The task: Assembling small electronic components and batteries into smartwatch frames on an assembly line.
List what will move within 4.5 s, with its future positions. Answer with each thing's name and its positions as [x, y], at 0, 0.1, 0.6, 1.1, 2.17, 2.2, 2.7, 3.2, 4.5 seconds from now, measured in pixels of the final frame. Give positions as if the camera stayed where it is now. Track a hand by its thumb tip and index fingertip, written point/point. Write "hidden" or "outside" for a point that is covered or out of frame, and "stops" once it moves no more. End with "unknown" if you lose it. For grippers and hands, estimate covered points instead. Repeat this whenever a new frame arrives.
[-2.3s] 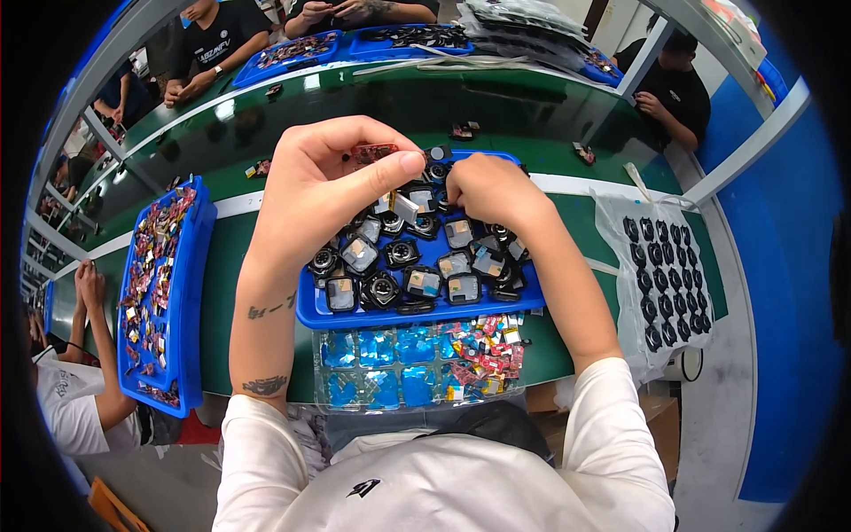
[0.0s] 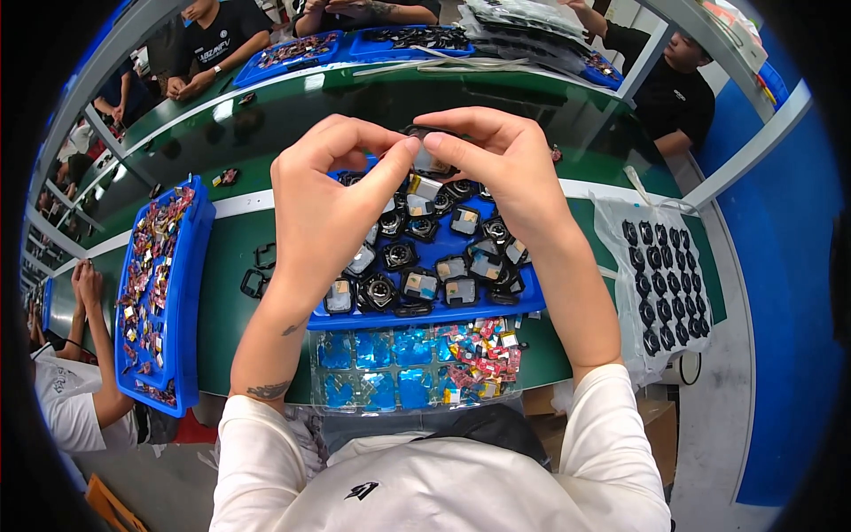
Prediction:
red circuit board with battery and speaker: [410, 138] [415, 138] [426, 132] [428, 146] [613, 154] [613, 156] [602, 159] [578, 166] [578, 166]
black smartwatch frame: [429, 150] [434, 147] [435, 133] [430, 144] [611, 154] [610, 156] [601, 159] [578, 168] [578, 168]
red circuit board with battery and speaker: hidden hidden hidden hidden hidden hidden hidden [471, 346] [452, 241]
left hand: [401, 140]/[397, 141] [408, 146]/[403, 142] [413, 142]/[403, 133] [416, 156]/[410, 149] [384, 127]/[386, 84] [384, 128]/[386, 86] [380, 118]/[391, 91] [410, 156]/[423, 132] [429, 250]/[437, 223]
right hand: [429, 142]/[423, 126] [436, 140]/[428, 124] [444, 139]/[443, 119] [440, 154]/[432, 128] [619, 169]/[620, 156] [618, 170]/[618, 157] [561, 191]/[560, 185] [481, 358]/[482, 340] [464, 230]/[487, 198]

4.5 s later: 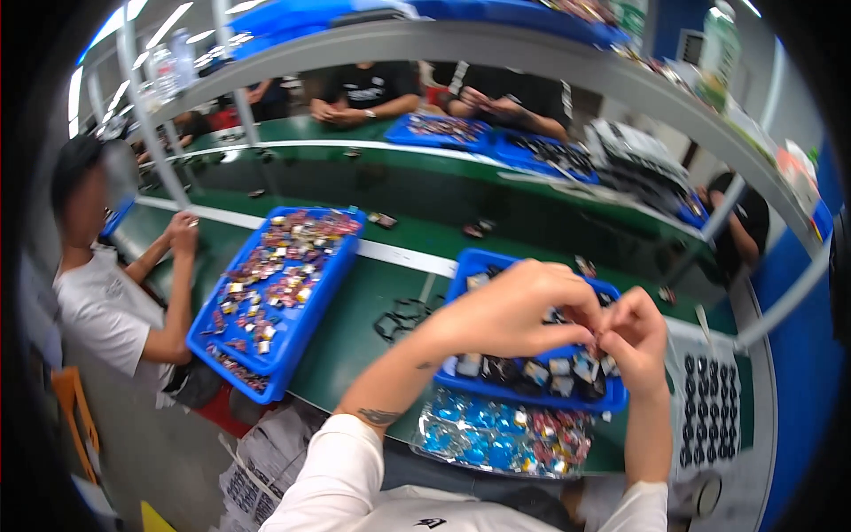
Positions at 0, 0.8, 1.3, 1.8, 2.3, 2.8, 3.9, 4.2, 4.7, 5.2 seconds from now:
red circuit board with battery and speaker: [594, 339] [612, 314] [602, 305] [578, 291] [562, 292] [541, 270] [548, 272] [545, 272] [553, 277] [591, 275]
black smartwatch frame: hidden hidden hidden hidden hidden hidden [587, 281] [584, 281] [587, 279] [605, 283]
left hand: [584, 341]/[592, 326] [597, 332]/[587, 318] [586, 317]/[576, 306] [584, 304]/[580, 299] [587, 302]/[583, 301] [581, 286]/[575, 287] [572, 274]/[570, 270] [573, 275]/[570, 271] [576, 276]/[572, 271] [580, 284]/[576, 278]
right hand: [601, 334]/[618, 317] [605, 325]/[616, 310] [602, 328]/[601, 307] [596, 303]/[595, 292] [604, 302]/[601, 305] [594, 295]/[592, 283] [585, 285]/[583, 264] [587, 284]/[585, 264] [590, 278]/[589, 267] [599, 276]/[595, 259]

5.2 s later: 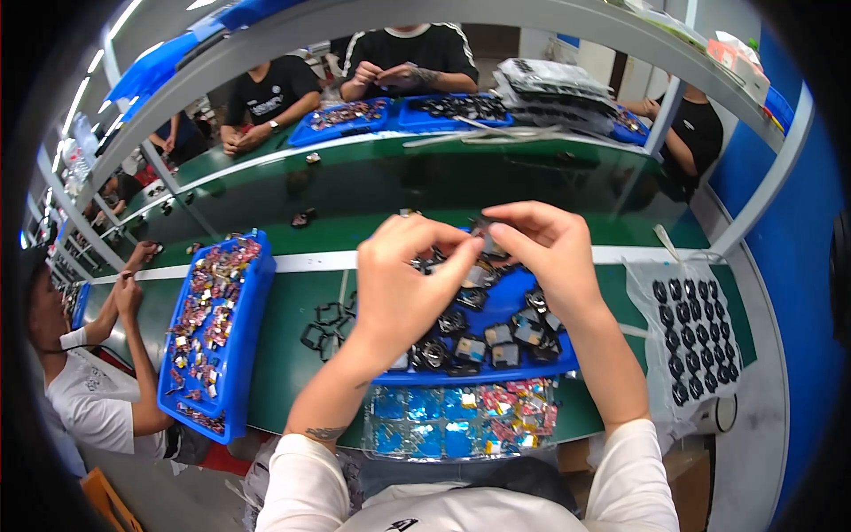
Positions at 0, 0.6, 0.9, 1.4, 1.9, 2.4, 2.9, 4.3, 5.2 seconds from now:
red circuit board with battery and speaker: [473, 234] [486, 230] [493, 234] [606, 216] [597, 252] stops
black smartwatch frame: [489, 239] [490, 230] [496, 234] [606, 214] [597, 251] stops
red circuit board with battery and speaker: hidden hidden hidden hidden hidden [487, 395] [514, 311] [479, 252] [457, 260]
left hand: [471, 246]/[465, 239] [478, 233]/[471, 223] [488, 242]/[483, 237] [444, 213]/[450, 208] [440, 207]/[446, 206] [461, 230]/[463, 228] [485, 258]/[479, 248] [468, 251]/[457, 246] [485, 269]/[484, 263]
right hand: [495, 229]/[487, 210] [497, 230]/[496, 217] [507, 235]/[502, 220] [609, 198]/[610, 202] [642, 218]/[646, 220] [496, 401]/[495, 391] [519, 300]/[500, 283] [506, 246]/[495, 235] [517, 234]/[511, 256]

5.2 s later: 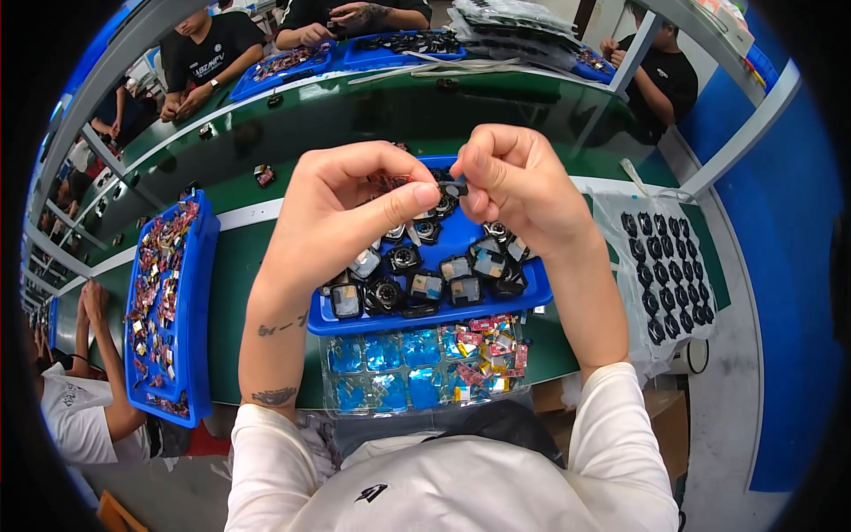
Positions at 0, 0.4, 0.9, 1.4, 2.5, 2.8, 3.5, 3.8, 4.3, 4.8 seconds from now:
red circuit board with battery and speaker: [399, 184] [371, 168] [370, 169] [359, 164] [377, 180] [378, 177] [379, 176] [379, 180] [380, 181] [378, 170]
black smartwatch frame: hidden hidden hidden [455, 149] [440, 144] [442, 143] [440, 143] [448, 142] [445, 155] [436, 149]
left hand: [433, 191]/[433, 186] [412, 174]/[412, 168] [415, 172]/[412, 169] [408, 161]/[405, 159] [418, 167]/[412, 163] [420, 165]/[414, 161] [418, 164]/[413, 161] [421, 165]/[417, 160] [420, 165]/[417, 161] [413, 156]/[413, 153]
right hand: [470, 147]/[466, 176] [482, 215]/[474, 199] [496, 243]/[490, 232] [455, 159]/[442, 123] [451, 140]/[436, 111] [455, 131]/[436, 109] [450, 133]/[436, 106] [452, 138]/[435, 107] [455, 144]/[416, 120] [446, 140]/[437, 119]

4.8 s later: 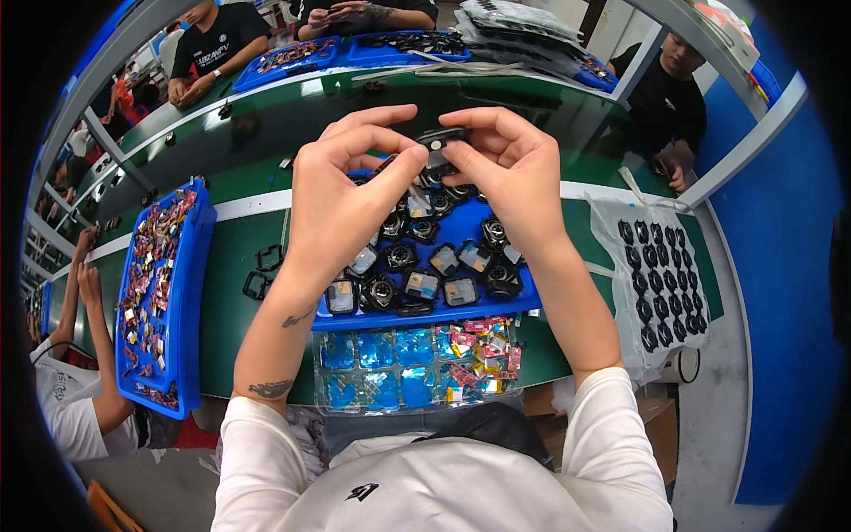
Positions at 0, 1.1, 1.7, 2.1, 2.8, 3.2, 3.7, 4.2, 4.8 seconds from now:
red circuit board with battery and speaker: [383, 165] [422, 156] [438, 143] [439, 143] [431, 137] [433, 144] [535, 151] [493, 165] [493, 165]
black smartwatch frame: [441, 148] [444, 151] [453, 136] [451, 138] [435, 137] [436, 144] [533, 151] [489, 163] [489, 163]
red circuit board with battery and speaker: hidden hidden hidden hidden hidden hidden hidden [471, 324] [483, 270]
left hand: [418, 153]/[418, 150] [436, 160]/[430, 151] [432, 156]/[433, 159] [432, 157]/[427, 155] [425, 145]/[416, 140] [417, 154]/[411, 142] [371, 118]/[377, 119] [366, 106]/[388, 116] [438, 197]/[445, 187]
right hand: [451, 139]/[444, 118] [449, 141]/[442, 123] [462, 129]/[466, 116] [463, 129]/[466, 112] [456, 140]/[451, 120] [458, 141]/[449, 126] [536, 147]/[539, 148] [491, 318]/[482, 308] [499, 282]/[497, 274]

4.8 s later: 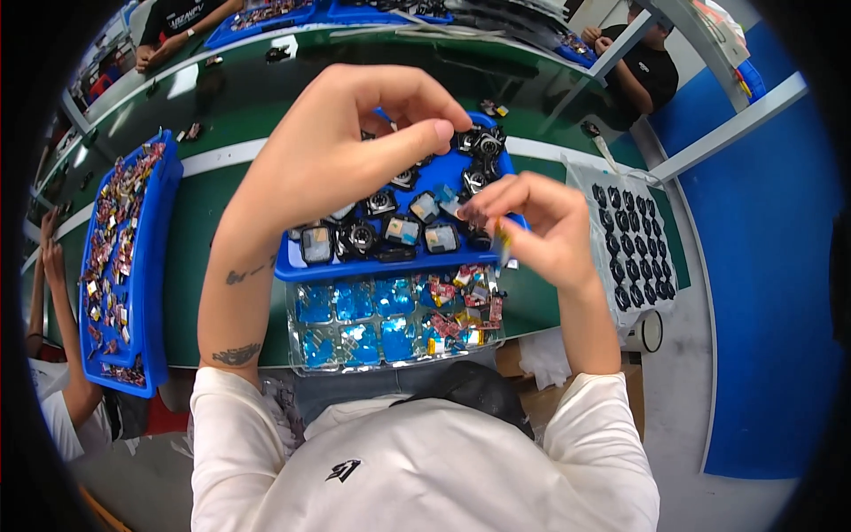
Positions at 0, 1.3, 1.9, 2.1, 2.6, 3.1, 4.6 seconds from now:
red circuit board with battery and speaker: [475, 214] [441, 98] [454, 97] [451, 84] [430, 97] [408, 105] [378, 89]
left hand: [442, 131]/[446, 125] [437, 109]/[418, 121] [423, 102]/[431, 86] [418, 99]/[416, 93] [420, 110]/[413, 97] [429, 109]/[429, 100] [429, 89]/[422, 92]
right hand: [490, 227]/[489, 218] [457, 101]/[442, 74] [488, 80]/[466, 48] [481, 75]/[491, 29] [461, 92]/[459, 62] [470, 82]/[477, 68] [469, 172]/[466, 153]

